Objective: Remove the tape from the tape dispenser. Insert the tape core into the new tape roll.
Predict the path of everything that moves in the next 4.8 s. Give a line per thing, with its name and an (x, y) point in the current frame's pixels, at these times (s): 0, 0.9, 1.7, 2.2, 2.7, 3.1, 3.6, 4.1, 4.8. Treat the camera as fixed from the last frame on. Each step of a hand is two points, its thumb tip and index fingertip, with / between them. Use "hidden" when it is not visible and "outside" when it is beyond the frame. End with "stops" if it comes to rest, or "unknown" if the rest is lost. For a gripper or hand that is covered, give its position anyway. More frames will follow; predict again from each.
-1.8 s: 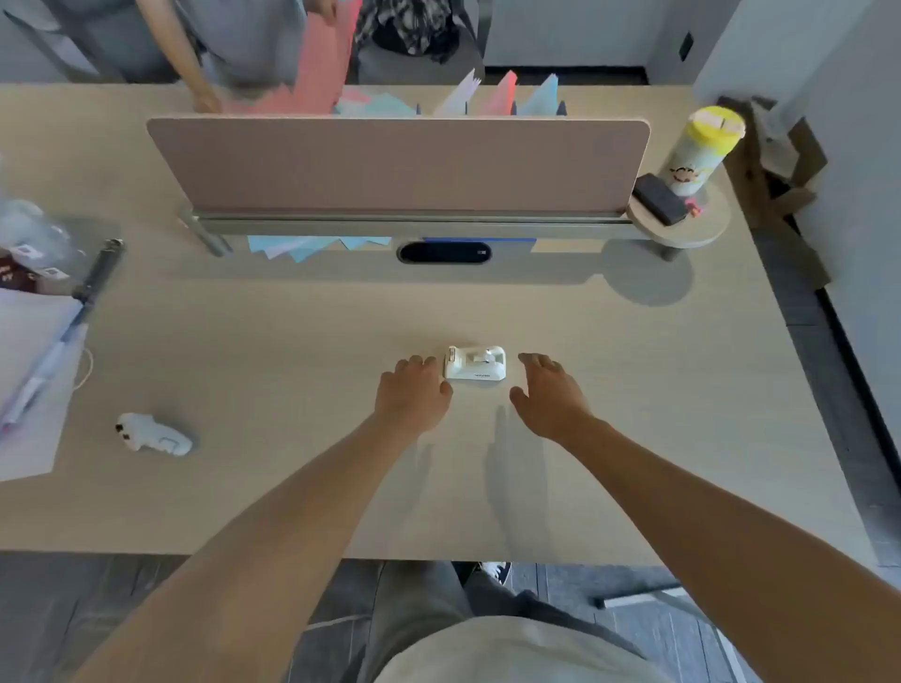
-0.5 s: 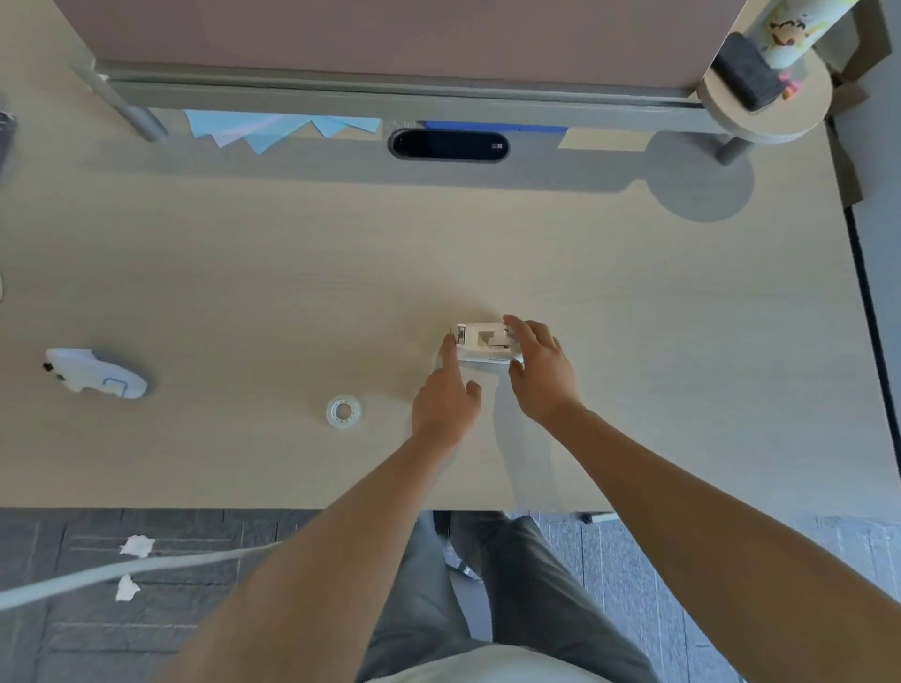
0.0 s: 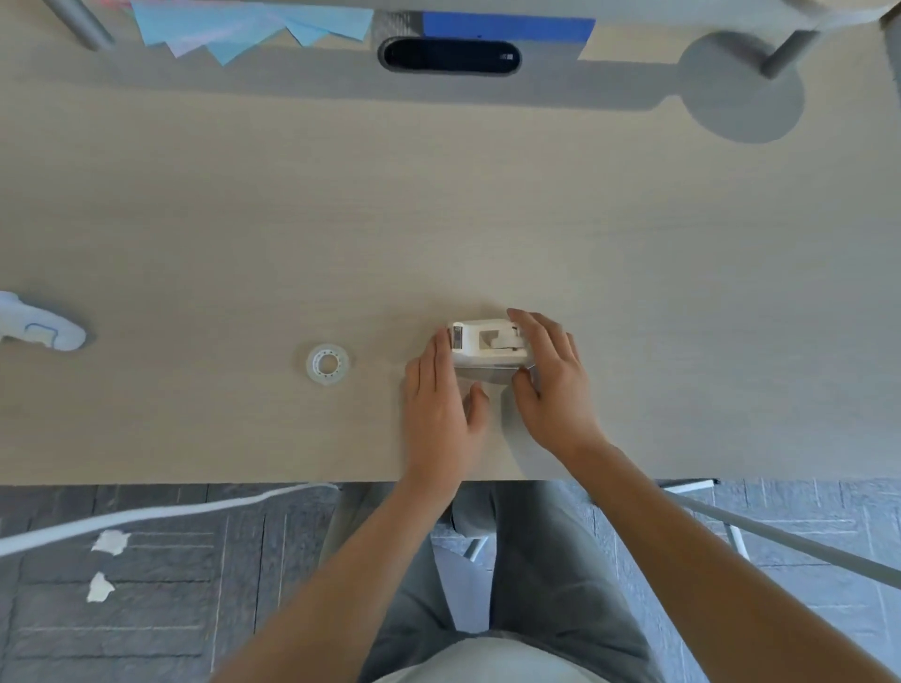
white tape dispenser: (489, 345) (492, 395) (489, 401) (464, 456) stops
clear tape roll: (327, 363) (327, 363) (327, 363) (327, 363) (327, 363) (327, 363) (327, 363) (327, 363) (356, 376)
empty white tape ring: hidden (507, 369) (516, 357) (471, 429) (440, 470) (438, 469) (417, 451) (372, 435) (378, 436)
small white square tape core: hidden (506, 375) (517, 360) (471, 430) (439, 471) (438, 468) (425, 455) (394, 429) (406, 418)
left hand: (472, 387)/(439, 336) (486, 414)/(477, 363) (489, 410)/(479, 359) (465, 437)/(466, 425) (423, 475)/(433, 452) (422, 468)/(433, 462) (409, 447)/(414, 447) (369, 427)/(363, 420) (351, 392)/(353, 384)
right hand: (531, 377)/(516, 314) (512, 392)/(517, 343) (525, 352)/(519, 348) (486, 417)/(479, 414) (452, 486)/(444, 462) (448, 475)/(438, 458) (440, 461)/(428, 457) (399, 429)/(397, 428) (415, 418)/(411, 420)

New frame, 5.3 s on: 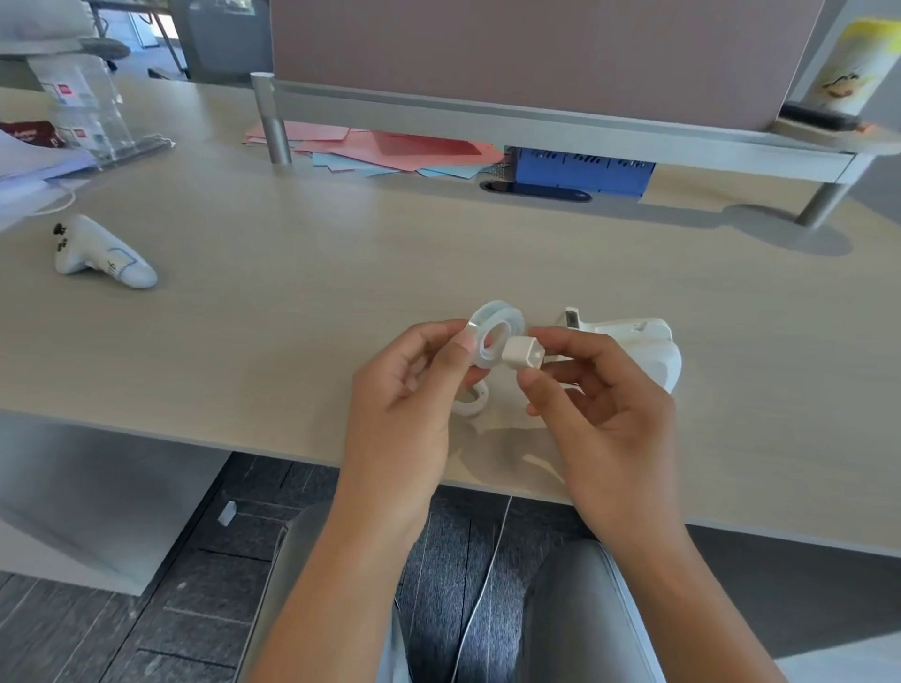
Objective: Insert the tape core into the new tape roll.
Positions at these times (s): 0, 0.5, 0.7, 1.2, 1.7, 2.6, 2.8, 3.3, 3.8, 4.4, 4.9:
clear tape roll: (496, 334) (515, 341) (516, 344) (508, 345) (512, 346) (516, 339) (515, 340) (511, 350) (520, 360) stops
small white square tape core: (522, 352) (530, 358) (531, 361) (530, 352) (529, 350) (534, 347) (533, 347) (519, 359) (524, 369) stops
left hand: (469, 336)/(483, 331) (491, 371)/(504, 348) (499, 381)/(507, 353) (506, 371)/(510, 346) (505, 377)/(510, 331) (514, 366)/(524, 339) (511, 366)/(525, 340) (514, 377)/(514, 347) (515, 380)/(517, 358) stops
right hand: (527, 375)/(536, 344) (529, 385)/(539, 348) (530, 388)/(541, 349) (533, 382)/(547, 342) (548, 372)/(546, 335) (549, 372)/(555, 337) (547, 372)/(554, 340) (543, 372)/(532, 342) (537, 375)/(540, 351) (534, 375)/(538, 355) (532, 378)/(533, 356)

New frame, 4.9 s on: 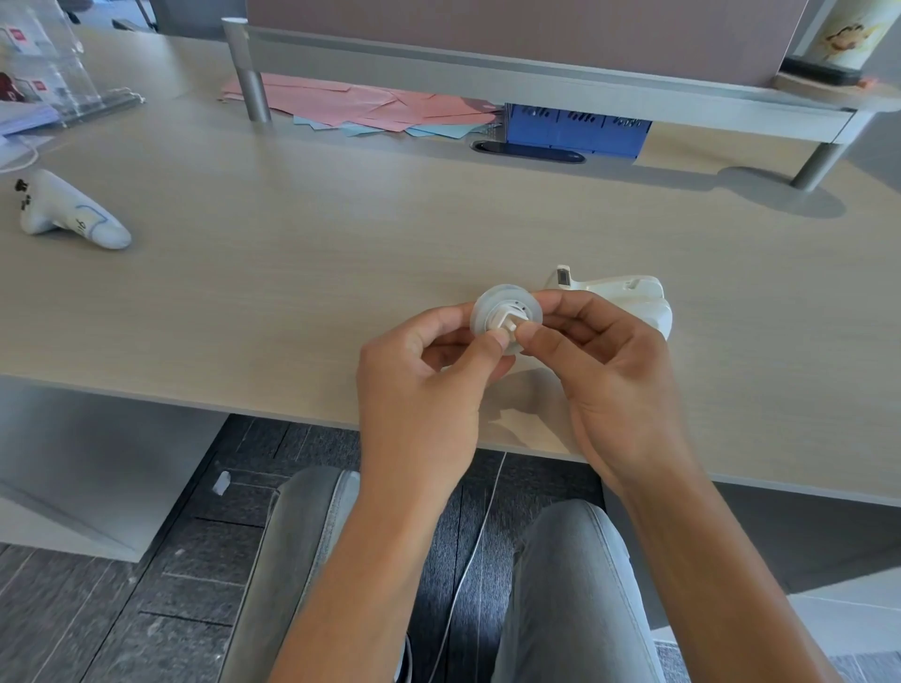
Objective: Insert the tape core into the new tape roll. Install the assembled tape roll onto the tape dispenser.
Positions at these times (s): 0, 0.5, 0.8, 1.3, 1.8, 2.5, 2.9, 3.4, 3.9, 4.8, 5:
white tape dispenser: (619, 300) (619, 300) (619, 300) (619, 300) (619, 300) (624, 306) (619, 310) (612, 311) (622, 315) (646, 326) (646, 326)
clear tape roll: (507, 318) (505, 319) (509, 311) (634, 293) (664, 299) (649, 280) (635, 282) (625, 284) (629, 284) (652, 288) (650, 284)
small white square tape core: (510, 324) (508, 324) (513, 316) (627, 296) (665, 305) (648, 288) (635, 294) (632, 294) (633, 293) hidden hidden
left hand: (508, 335)/(512, 312) (508, 334)/(511, 313) (512, 324)/(510, 307) (584, 308)/(607, 280) (606, 313)/(622, 285) (653, 363)/(621, 311) (654, 366)/(616, 313) (658, 364)/(620, 312) (647, 342)/(628, 299) (637, 262)/(639, 271) (638, 251)/(633, 269)
right hand: (522, 332)/(523, 310) (525, 331)/(524, 312) (529, 324)/(536, 302) (636, 307)/(636, 292) (671, 311)/(680, 291) (658, 285)/(655, 270) (656, 277)/(637, 268) (658, 278)/(638, 277) (654, 284)/(642, 281) (660, 290)/(657, 266) (631, 291)/(639, 262)

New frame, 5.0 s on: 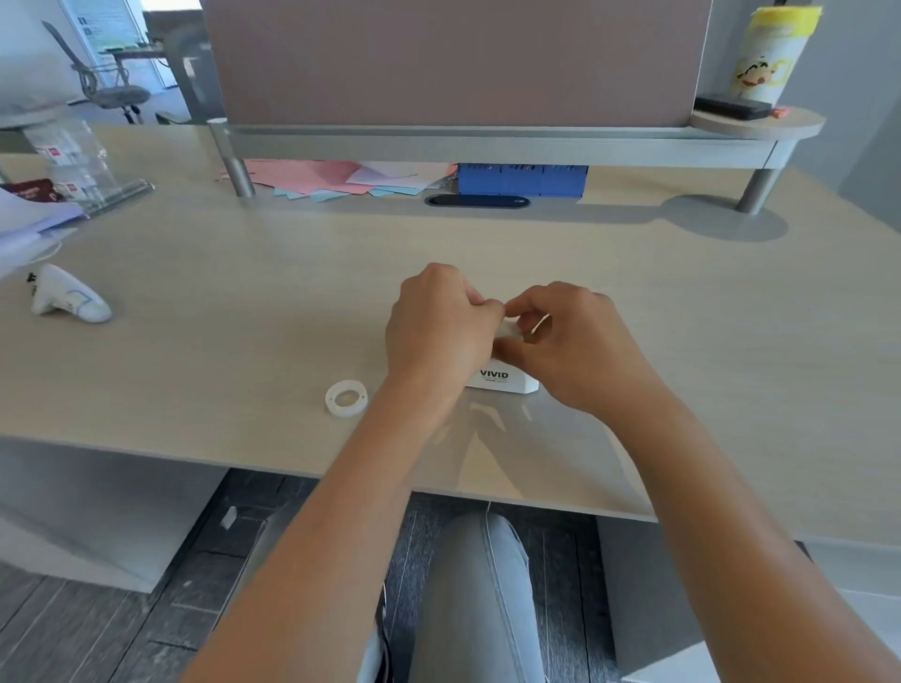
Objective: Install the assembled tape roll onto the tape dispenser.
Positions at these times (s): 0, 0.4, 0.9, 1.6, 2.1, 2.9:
white tape dispenser: (498, 369) (470, 361) (460, 357) (433, 351) (433, 351) (453, 351)
clear tape roll: (510, 331) (497, 333) (494, 334) hidden hidden (487, 327)
left hand: (487, 304)/(488, 319) (437, 306)/(441, 308) (392, 313)/(385, 297) (365, 330)/(367, 314) (365, 323)/(379, 299) (411, 359)/(425, 329)
right hand: (487, 338)/(503, 310) (479, 334)/(492, 312) (475, 341)/(493, 310) (439, 298)/(472, 295) (440, 301)/(457, 302) (486, 349)/(517, 315)

